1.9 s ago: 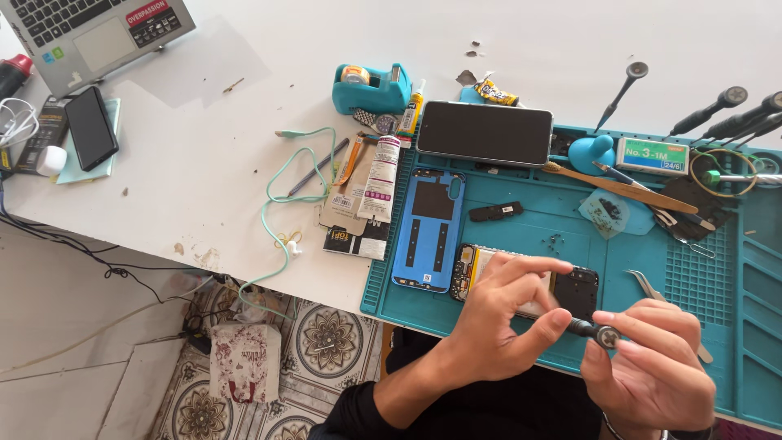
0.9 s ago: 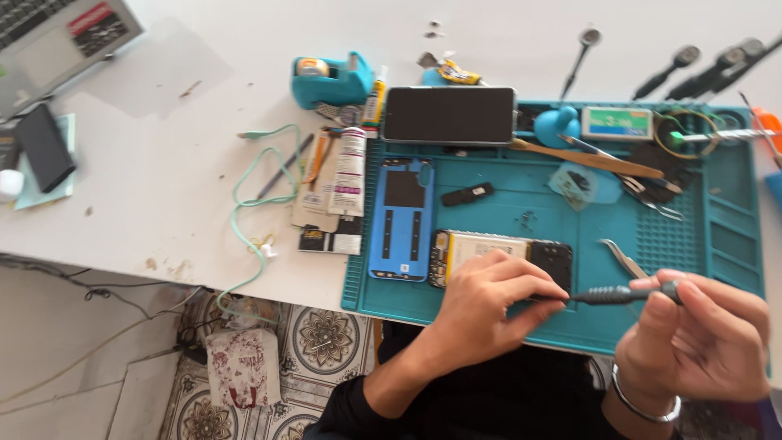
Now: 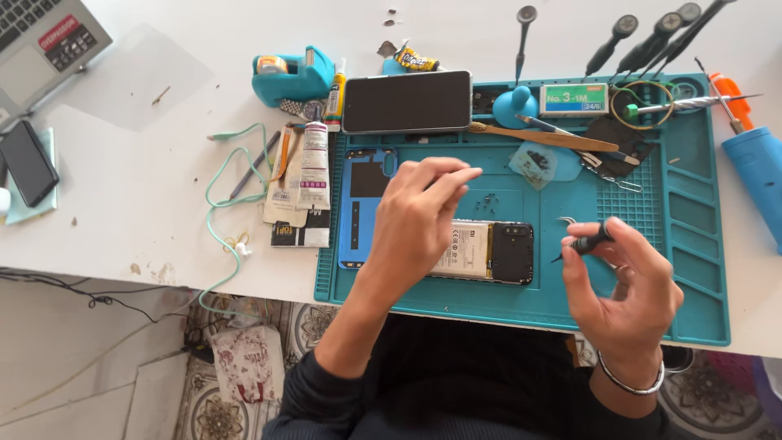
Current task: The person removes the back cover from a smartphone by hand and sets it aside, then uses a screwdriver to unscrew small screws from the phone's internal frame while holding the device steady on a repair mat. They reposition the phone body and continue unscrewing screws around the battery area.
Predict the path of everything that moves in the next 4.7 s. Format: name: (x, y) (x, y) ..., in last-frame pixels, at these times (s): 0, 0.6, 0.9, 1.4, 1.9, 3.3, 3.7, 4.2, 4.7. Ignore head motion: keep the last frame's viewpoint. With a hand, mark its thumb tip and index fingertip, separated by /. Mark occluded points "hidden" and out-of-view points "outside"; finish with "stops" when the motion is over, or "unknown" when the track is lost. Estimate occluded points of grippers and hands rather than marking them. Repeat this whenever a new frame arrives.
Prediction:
gray precision screwdriver: (586, 243) (555, 265) (546, 265) (533, 277) (533, 277) (531, 266) (514, 285) (522, 286) (523, 286)
left hand: (465, 192)/(477, 173) (474, 231)/(486, 221) (472, 231)/(484, 221) (474, 234)/(483, 223) (471, 234)/(481, 225) (467, 238)/(477, 227) (463, 251)/(466, 235) stops
right hand: (568, 245)/(616, 217) (540, 278)/(571, 240) (530, 275)/(566, 244) (523, 285)/(547, 266) (522, 284)/(552, 264) (524, 268)/(552, 247) (504, 284)/(531, 270) (514, 292)/(541, 277) (516, 291)/(547, 279)

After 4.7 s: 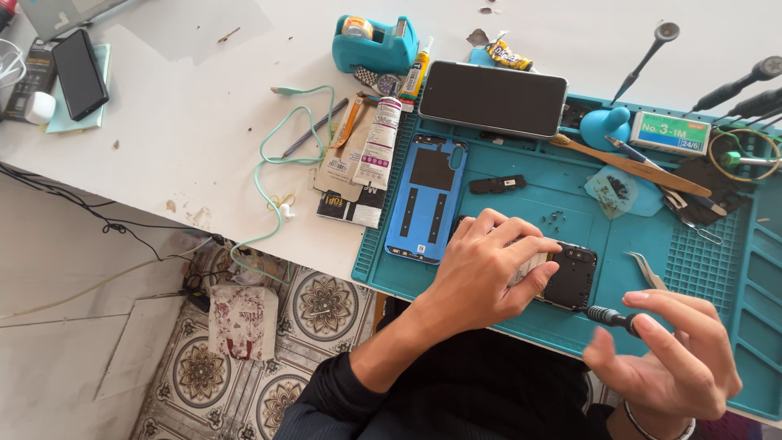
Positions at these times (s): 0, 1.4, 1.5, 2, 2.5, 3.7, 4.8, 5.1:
gray precision screwdriver: (612, 318) (693, 310) (704, 323) (671, 306) (669, 306) (627, 306) (636, 302) (642, 313)
left hand: (553, 273)/(554, 253) (585, 270)/(586, 260) (579, 253)/(581, 247) (576, 234)/(586, 219) (562, 233)/(580, 216) (546, 239)/(562, 224) (628, 339)/(628, 260) (609, 320)/(592, 298)
right hand: (598, 320)/(650, 317) (694, 307)/(770, 328) (696, 308)/(771, 332) (655, 298)/(720, 314) (652, 296)/(719, 310) (600, 306)/(659, 302) (624, 311)/(665, 300) (654, 339)/(672, 320)

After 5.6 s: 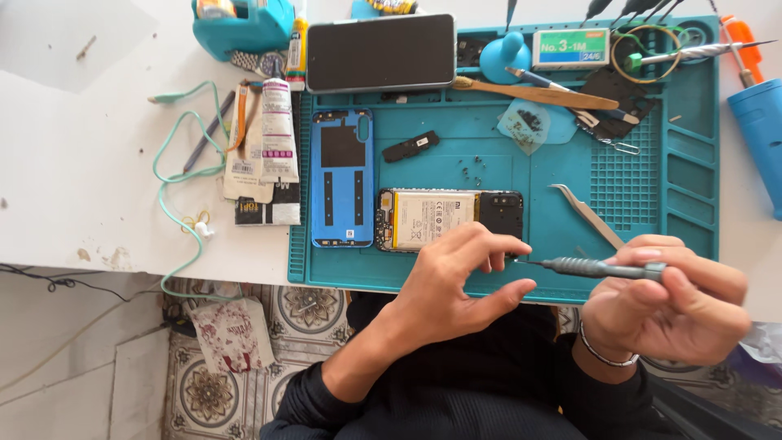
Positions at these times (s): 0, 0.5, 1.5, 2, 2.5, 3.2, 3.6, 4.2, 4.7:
gray precision screwdriver: (595, 268) (623, 259) (622, 244) (617, 243) (616, 244) (614, 242) (616, 242) (607, 243) (598, 241)
black motherboard cover: (501, 214) (501, 214) (501, 214) (504, 225) (503, 225) (502, 225) (509, 233) (390, 130) (412, 137)
left hand: (525, 285)/(519, 258) (501, 205)/(490, 200) (509, 271)/(483, 200) (508, 271)/(480, 192) (506, 274)/(473, 195) (501, 270)/(479, 196) (513, 266)/(509, 212) (408, 107)/(416, 97) (430, 173)/(424, 111)
right hand: (652, 289)/(676, 272) (690, 269)/(708, 266) (662, 241)/(681, 246) (657, 239)/(676, 244) (652, 239)/(674, 244) (650, 234)/(670, 242) (651, 235)/(671, 243) (646, 232)/(668, 240) (637, 236)/(659, 241)

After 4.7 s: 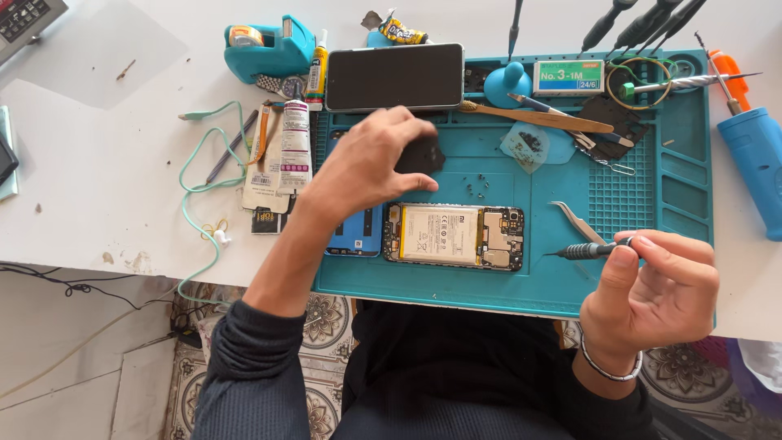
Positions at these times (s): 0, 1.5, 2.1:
gray precision screwdriver: (590, 251) (590, 195) hidden
opened smartphone body with battery: (453, 236) (450, 237) (472, 239)
black motherboard cover: (420, 154) (359, 163) (359, 163)
left hand: (436, 186)/(432, 130) (475, 281)/(443, 200) (513, 283)/(476, 194)
right hand: (625, 245)/(646, 251) (594, 222)/(565, 191) (535, 161)/(509, 134)

